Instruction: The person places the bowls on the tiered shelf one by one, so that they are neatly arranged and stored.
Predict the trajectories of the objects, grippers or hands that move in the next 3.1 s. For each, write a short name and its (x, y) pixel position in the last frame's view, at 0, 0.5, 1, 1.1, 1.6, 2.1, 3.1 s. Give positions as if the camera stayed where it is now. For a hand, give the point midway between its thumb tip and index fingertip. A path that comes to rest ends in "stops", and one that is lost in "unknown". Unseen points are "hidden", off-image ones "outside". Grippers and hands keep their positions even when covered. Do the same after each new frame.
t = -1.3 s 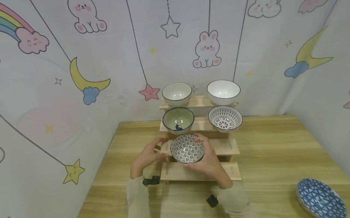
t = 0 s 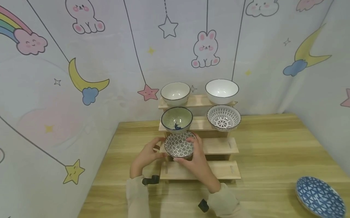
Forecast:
right hand: (177, 148) (174, 149) (177, 148) (179, 149) (188, 150) (197, 153) (251, 156)

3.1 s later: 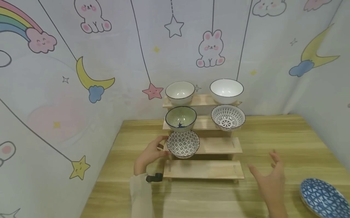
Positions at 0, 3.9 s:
blue geometric-patterned shallow bowl: (325, 199) (292, 171)
right hand: (255, 157) (286, 173)

